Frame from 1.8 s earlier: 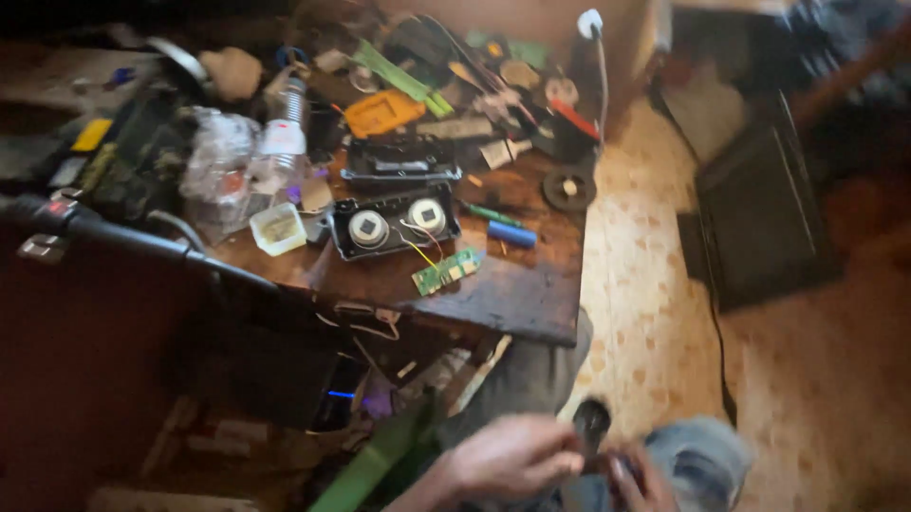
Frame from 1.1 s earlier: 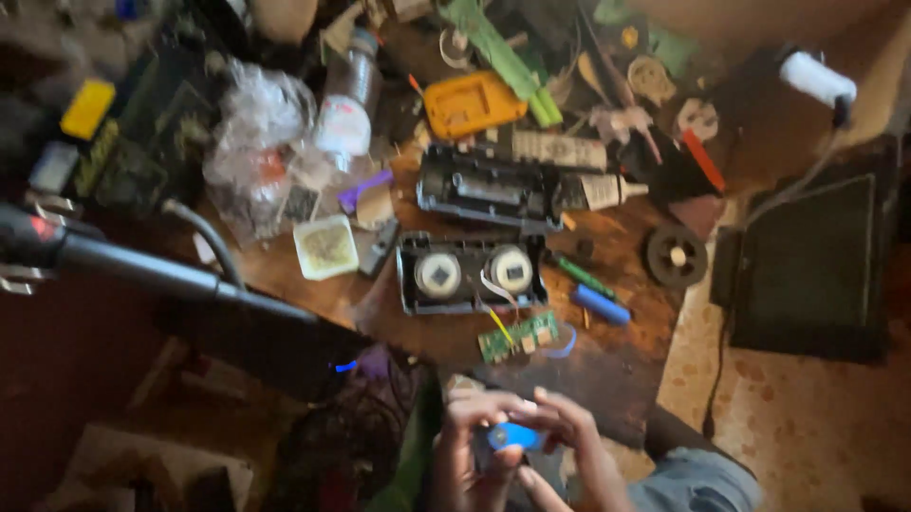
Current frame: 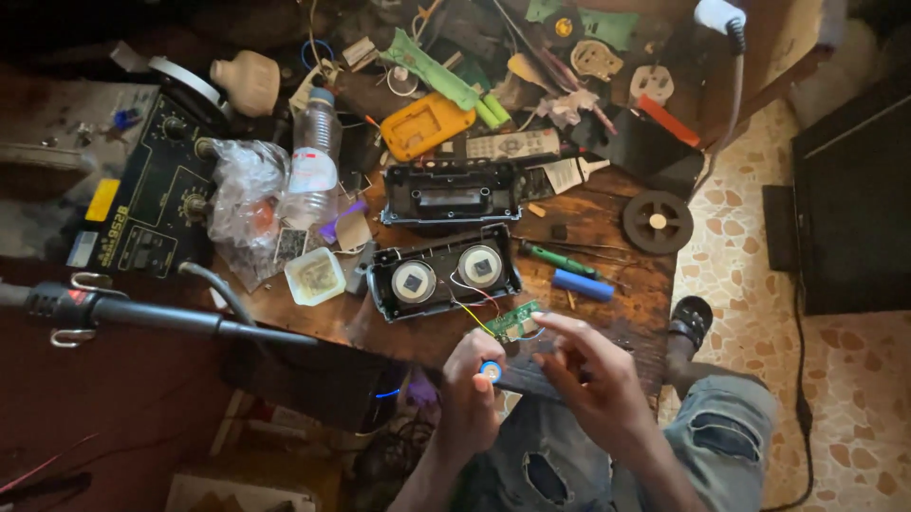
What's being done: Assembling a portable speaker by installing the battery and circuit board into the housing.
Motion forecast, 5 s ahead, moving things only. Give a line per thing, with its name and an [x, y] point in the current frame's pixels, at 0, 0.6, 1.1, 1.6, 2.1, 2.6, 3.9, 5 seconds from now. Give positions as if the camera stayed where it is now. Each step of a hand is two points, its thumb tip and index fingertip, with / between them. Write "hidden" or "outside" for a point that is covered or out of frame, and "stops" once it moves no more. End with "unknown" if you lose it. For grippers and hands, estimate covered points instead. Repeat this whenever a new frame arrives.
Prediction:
blue cylindrical battery: [490, 373] [493, 364] [482, 368] [416, 353] [425, 355] [448, 374] [503, 351] [506, 351]
left hand: [477, 382]/[502, 376] [478, 367]/[504, 364] [478, 379]/[495, 372] [376, 365]/[418, 344] [413, 373]/[435, 351] [460, 366]/[459, 377] [496, 353]/[506, 348] [504, 347]/[511, 349]
right hand: [540, 360]/[534, 321] [533, 360]/[525, 355] [536, 355]/[532, 354] [535, 349]/[531, 373] [524, 362]/[527, 353] [574, 332]/[579, 327] [523, 366]/[524, 361] [519, 367]/[523, 366]

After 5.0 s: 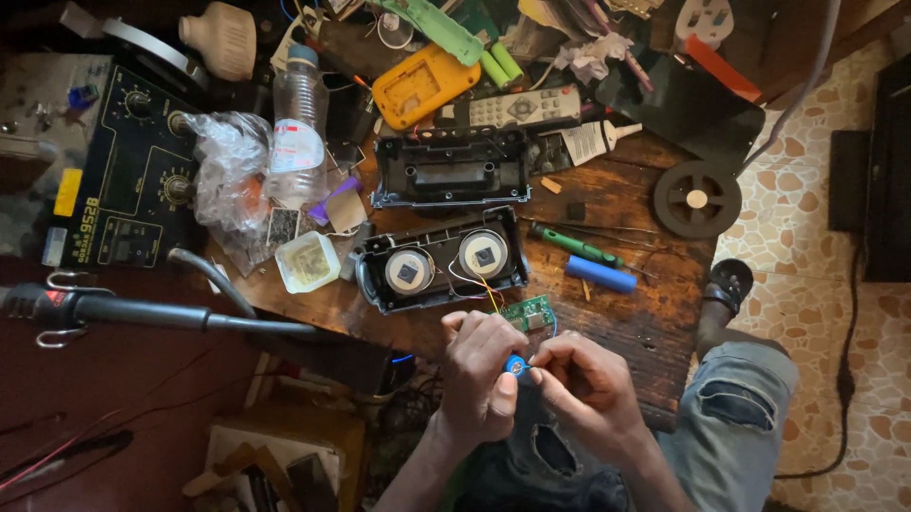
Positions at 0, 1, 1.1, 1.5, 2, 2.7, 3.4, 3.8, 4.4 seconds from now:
blue cylindrical battery: [514, 367] [453, 366] [448, 364] [445, 365] [452, 342] [483, 344] [483, 338] [484, 341] [502, 268]
green circuit board with wires: [518, 317] [495, 352] [489, 351] [490, 350] [492, 348] [527, 341] [539, 332] [536, 332] [526, 323]
left hand: [510, 372]/[521, 359] [442, 364]/[472, 371] [437, 363]/[468, 367] [431, 363]/[463, 368] [428, 322]/[447, 336] [451, 321]/[473, 332] [455, 305]/[470, 325] [453, 308]/[472, 328] [483, 220]/[502, 241]
right hand: [531, 371]/[536, 369] [543, 346]/[535, 341] [524, 334]/[518, 324] [464, 317]/[490, 321] [520, 360]/[517, 354] [528, 376]/[520, 359] [537, 369]/[525, 359] [531, 368]/[525, 360] [531, 294]/[536, 261]

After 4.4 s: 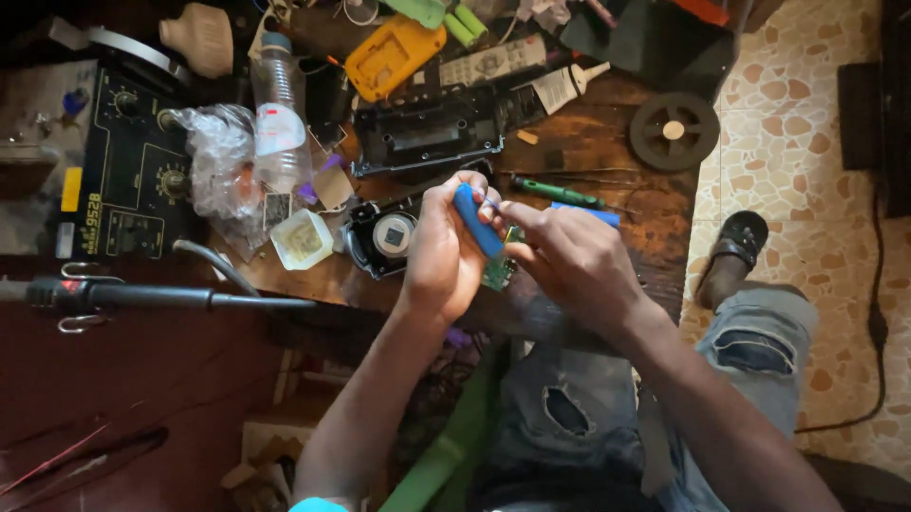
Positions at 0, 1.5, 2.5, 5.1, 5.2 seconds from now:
blue cylindrical battery: [478, 222] [485, 233] [498, 389] outside [483, 405]
left hand: [454, 176]/[475, 194] [460, 188]/[484, 201] [452, 428]/[485, 349] [599, 498]/[635, 506] [469, 423]/[474, 375]
right hand: [502, 237]/[503, 204] [516, 254]/[511, 202] [557, 395]/[561, 322] [611, 478]/[607, 402] [560, 385]/[567, 330]

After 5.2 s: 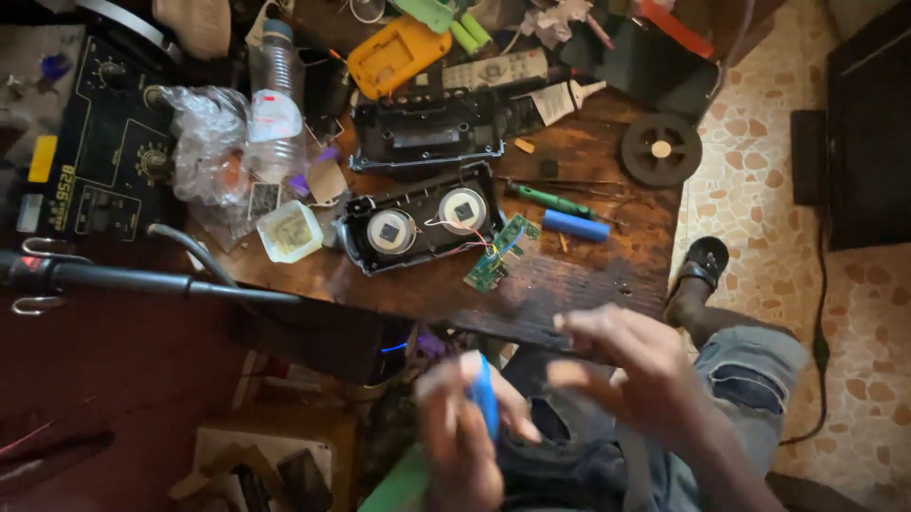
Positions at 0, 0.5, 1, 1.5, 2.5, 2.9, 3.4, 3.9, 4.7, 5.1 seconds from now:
blue cylindrical battery: [483, 395] [436, 336] [433, 288] [437, 302] [420, 289] [437, 276] [394, 308] [388, 321] [398, 317] [409, 321]
green circuit board with wires: [503, 252] [469, 237] [453, 228] [437, 254] [440, 245] [447, 240] [450, 223] [444, 231] [435, 241] [437, 239]
left hand: [469, 412]/[474, 366] [457, 343]/[437, 297] [459, 279]/[448, 259] [466, 293]/[455, 297] [445, 280]/[436, 286] [478, 276]/[462, 261] [438, 296]/[411, 307] [436, 309]/[403, 324] [433, 311]/[413, 321] [434, 312]/[428, 310]
right hand: [552, 381]/[561, 328] [486, 257]/[486, 239] [519, 242]/[526, 205] [509, 276]/[503, 252] [518, 254]/[517, 250] [497, 236]/[501, 240] [537, 226]/[539, 227] [557, 247]/[573, 226] [447, 329]/[446, 305] [441, 314]/[441, 309]

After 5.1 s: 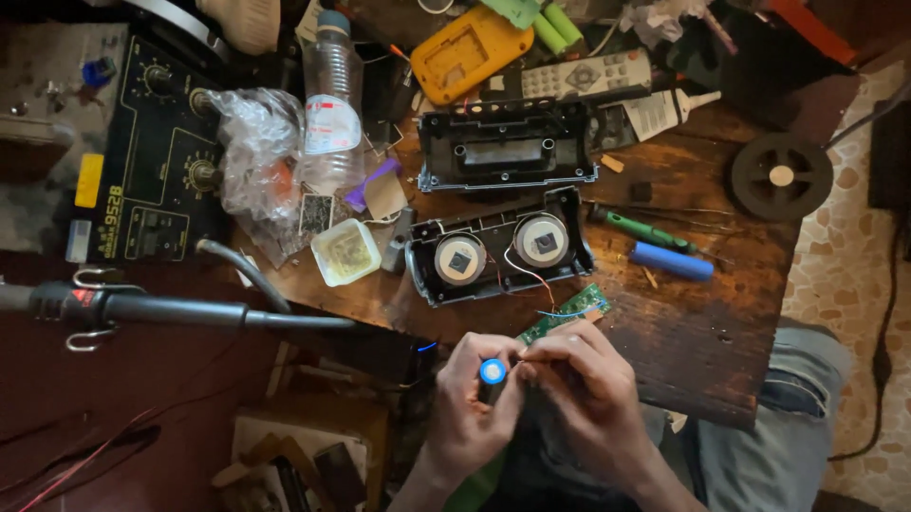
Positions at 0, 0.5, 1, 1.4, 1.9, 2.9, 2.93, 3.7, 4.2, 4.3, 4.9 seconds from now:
blue cylindrical battery: [492, 374] [517, 371] [492, 360] [506, 377] [528, 398] [516, 399] [516, 399] [517, 351] stops
green circuit board with wires: [564, 317] [565, 320] [556, 324] [555, 327] [584, 323] [575, 326] [575, 326] [578, 327] [569, 335] stops
left hand: [522, 366]/[513, 362] [526, 378]/[523, 382] [494, 348]/[512, 358] [520, 369]/[524, 317] [536, 374]/[559, 350] [517, 369]/[551, 349] [517, 370]/[549, 349] [498, 316]/[516, 310] [497, 328]/[509, 316] stops
right hand: [528, 367]/[527, 360] [545, 372]/[538, 364] [627, 359]/[627, 344] [561, 376]/[601, 321] [576, 380]/[602, 335] [574, 327]/[540, 296] [565, 329]/[538, 302] [644, 373]/[607, 341] [586, 417]/[587, 408] [587, 418]/[589, 413] [568, 403]/[577, 402]

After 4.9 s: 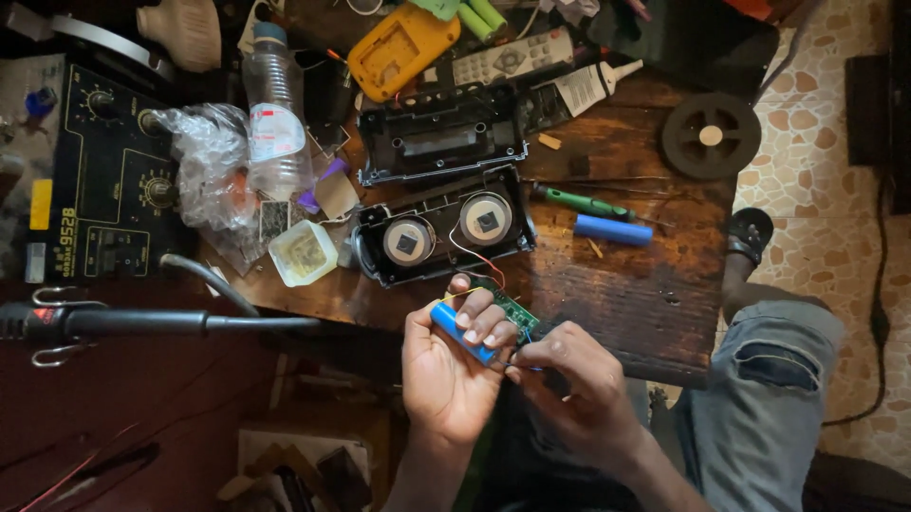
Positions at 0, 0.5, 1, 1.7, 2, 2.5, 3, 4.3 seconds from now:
blue cylindrical battery: [463, 333] [494, 360] [502, 381] [504, 375] [494, 377] [441, 359] [439, 333] [438, 322]
green circuit board with wires: [507, 310] [512, 299] [513, 303] [509, 298] [509, 298] [483, 318] [470, 316] [469, 302]
left hand: [444, 305]/[455, 294] [474, 322]/[478, 306] [488, 334]/[481, 327] [482, 321]/[496, 326] [478, 321]/[494, 338] [449, 364]/[446, 345] [439, 326]/[418, 264] [435, 340]/[441, 295]
right hand: [511, 372]/[520, 370] [511, 409]/[504, 308] [522, 435]/[496, 334] [523, 335]/[511, 331] [519, 339]/[506, 315] [463, 305]/[474, 285] [463, 294]/[467, 280] [468, 327]/[472, 329]

